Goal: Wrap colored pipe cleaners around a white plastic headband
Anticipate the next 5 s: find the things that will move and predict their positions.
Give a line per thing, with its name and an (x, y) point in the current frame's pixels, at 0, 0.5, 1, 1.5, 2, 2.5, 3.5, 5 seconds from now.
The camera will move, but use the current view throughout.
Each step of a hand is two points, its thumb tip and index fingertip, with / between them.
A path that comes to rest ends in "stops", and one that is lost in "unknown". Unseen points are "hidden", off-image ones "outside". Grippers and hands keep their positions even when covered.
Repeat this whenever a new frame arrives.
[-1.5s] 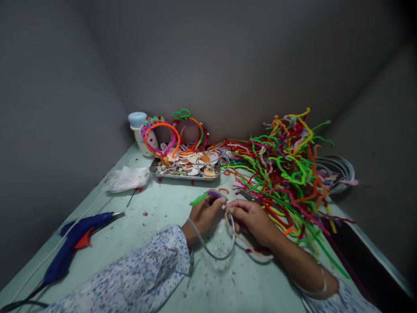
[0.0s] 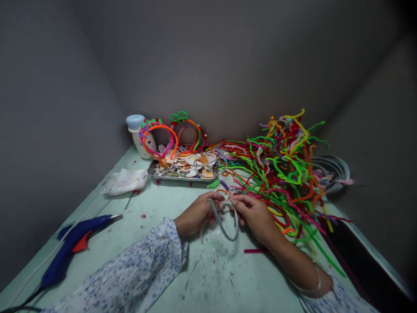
white headband with green and purple wrapping: (235, 210) (230, 215) (228, 212) (228, 214) (229, 215) (230, 212) (235, 205) (230, 217)
pale pink pipe cleaner: (208, 217) (223, 206) (223, 205) (207, 231) (204, 232) (210, 230) (232, 218) (222, 205)
left hand: (227, 205)/(226, 202) (231, 203)/(228, 208) (225, 200)/(225, 201) (224, 201)/(224, 203) (224, 201)/(223, 203) (227, 201)/(226, 202) (223, 196)/(221, 194) (223, 198)/(222, 203)
right hand: (231, 200)/(228, 202) (228, 206)/(227, 199) (225, 206)/(227, 214) (224, 206)/(226, 214) (226, 205)/(229, 213) (227, 203)/(230, 213) (232, 201)/(234, 208) (225, 206)/(223, 200)

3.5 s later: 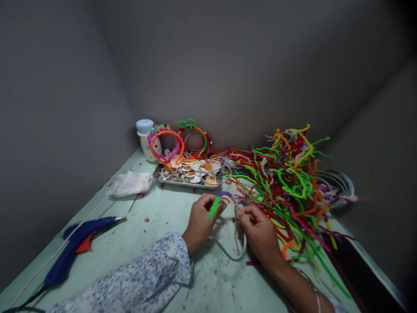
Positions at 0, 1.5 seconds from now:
white headband with green and purple wrapping: (240, 216) (234, 227)
pale pink pipe cleaner: (236, 228) (227, 214)
left hand: (228, 205)/(226, 203) (228, 207)/(226, 212)
right hand: (236, 211)/(238, 218) (229, 215)/(227, 209)

